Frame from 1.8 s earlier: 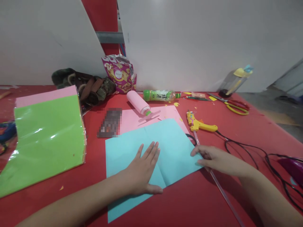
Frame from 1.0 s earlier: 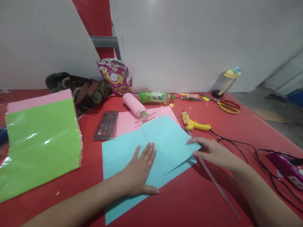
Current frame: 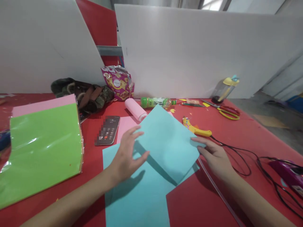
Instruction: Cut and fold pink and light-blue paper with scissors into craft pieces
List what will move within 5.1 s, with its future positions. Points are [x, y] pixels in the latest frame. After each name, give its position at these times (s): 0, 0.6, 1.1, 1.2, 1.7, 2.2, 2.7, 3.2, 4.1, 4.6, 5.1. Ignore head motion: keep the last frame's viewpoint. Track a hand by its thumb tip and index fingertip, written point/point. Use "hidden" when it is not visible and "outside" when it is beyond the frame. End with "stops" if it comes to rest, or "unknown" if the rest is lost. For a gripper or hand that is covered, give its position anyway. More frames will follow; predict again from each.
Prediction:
small light-blue paper sheet: [168, 143] [163, 151] [157, 153] [157, 155] [162, 164] [162, 166] [162, 163] stops
left hand: [146, 150]/[144, 134] [139, 138]/[137, 127] [139, 141]/[144, 133] [139, 140]/[146, 135] [154, 156]/[152, 154] [154, 157]/[156, 146] [155, 156]/[141, 139] [155, 158]/[155, 143] [154, 156]/[155, 144] stops
right hand: [197, 146]/[191, 140] [212, 136]/[191, 127] [176, 161]/[164, 140] [175, 161]/[163, 143] [170, 162]/[160, 143] [164, 159]/[170, 135] [163, 157]/[163, 144] [163, 156]/[165, 141] [163, 157]/[163, 143] [162, 161]/[161, 144] [164, 157]/[165, 141]

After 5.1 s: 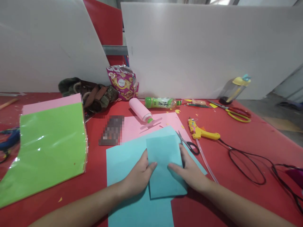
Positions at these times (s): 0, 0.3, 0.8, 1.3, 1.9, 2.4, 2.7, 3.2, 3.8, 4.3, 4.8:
small light-blue paper sheet: [166, 166] [165, 169] [179, 159] [167, 163] [165, 162] [165, 162] [165, 163] [166, 163] [161, 160] [163, 166] [163, 172]
left hand: [160, 158]/[160, 147] [159, 158]/[159, 145] [152, 149]/[158, 149] [160, 160]/[165, 157] [159, 159]/[163, 154] [157, 153]/[158, 156] [156, 153]/[156, 161] [156, 155]/[154, 165] [153, 151]/[153, 157] [154, 154]/[154, 161] [154, 156]/[151, 165]
right hand: [169, 161]/[170, 143] [176, 159]/[171, 151] [175, 160]/[173, 161] [168, 165]/[166, 163] [168, 163]/[163, 157] [167, 163]/[162, 155] [167, 163]/[163, 157] [167, 163]/[162, 157] [170, 156]/[176, 160] [173, 153]/[177, 159] [176, 149]/[189, 160]

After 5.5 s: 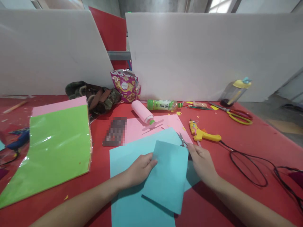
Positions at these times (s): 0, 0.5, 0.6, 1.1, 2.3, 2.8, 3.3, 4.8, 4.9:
small light-blue paper sheet: [167, 175] [175, 165] [174, 146] [164, 155] [170, 168] [166, 179] [168, 184] [165, 189] [164, 185]
left hand: [159, 159]/[156, 166] [152, 148]/[153, 156] [151, 148]/[155, 150] [158, 154]/[161, 146] [162, 163]/[166, 156] [160, 156]/[164, 159] [160, 161]/[158, 171] [152, 158]/[152, 164] [150, 153]/[149, 159]
right hand: [187, 144]/[182, 149] [184, 156]/[175, 157] [180, 153]/[178, 161] [172, 159]/[175, 165] [183, 150]/[192, 160] [177, 155]/[186, 163] [181, 150]/[186, 160] [168, 170]/[180, 177] [170, 166]/[182, 174]

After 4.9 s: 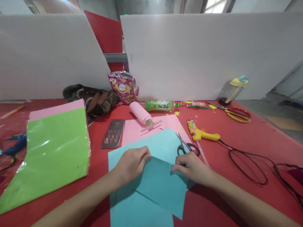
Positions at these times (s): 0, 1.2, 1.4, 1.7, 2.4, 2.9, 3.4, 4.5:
small light-blue paper sheet: [163, 186] [162, 191] [164, 195] [164, 197] [162, 187] [164, 193] [162, 159] [164, 163]
left hand: [148, 154]/[148, 161] [156, 172]/[157, 176] [158, 174]/[159, 179] [161, 174]/[159, 181] [158, 166]/[155, 174] [162, 170]/[158, 179] [148, 151]/[145, 158] [156, 162]/[161, 159]
right hand: [168, 167]/[181, 174] [174, 169]/[168, 170] [171, 171]/[167, 175] [170, 172]/[166, 175] [179, 157]/[176, 160] [173, 167]/[170, 175] [181, 151]/[180, 156] [178, 158]/[171, 160]

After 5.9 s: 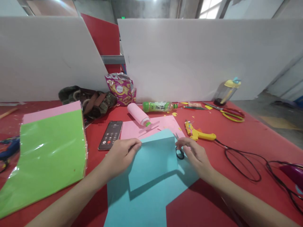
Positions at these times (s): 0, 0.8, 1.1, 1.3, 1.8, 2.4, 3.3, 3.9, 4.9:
small light-blue paper sheet: [152, 161] [158, 165] [157, 165] [156, 164] [158, 162] [158, 168] [162, 187] [160, 190] [160, 179]
left hand: [140, 143]/[142, 149] [141, 147]/[142, 153] [139, 146]/[143, 149] [138, 145]/[143, 147] [139, 145]/[142, 144] [142, 147]/[140, 153] [152, 165]/[158, 168] [155, 165]/[154, 174] [152, 160]/[152, 167]
right hand: [183, 146]/[177, 143] [179, 149]/[175, 152] [181, 150]/[173, 150] [181, 150]/[172, 149] [182, 148]/[174, 147] [178, 150]/[174, 152] [169, 163]/[162, 166] [169, 166]/[168, 171] [172, 159]/[169, 162]

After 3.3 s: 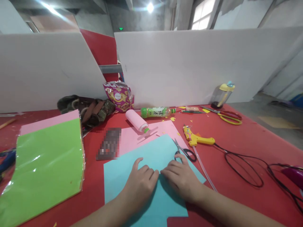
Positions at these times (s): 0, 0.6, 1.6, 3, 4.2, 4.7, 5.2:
small light-blue paper sheet: [162, 197] [160, 201] [159, 189] [157, 167] [167, 164] [167, 171] [162, 161]
left hand: [151, 174]/[158, 177] [154, 174]/[153, 183] [151, 168]/[151, 175] [138, 147]/[135, 156] [160, 191]/[156, 154] [148, 171]/[153, 156] [132, 155]/[136, 136]
right hand: [168, 171]/[162, 175] [168, 173]/[168, 179] [171, 167]/[168, 169] [178, 152]/[177, 152] [179, 157]/[180, 154] [181, 157]/[182, 155] [180, 146]/[183, 145]

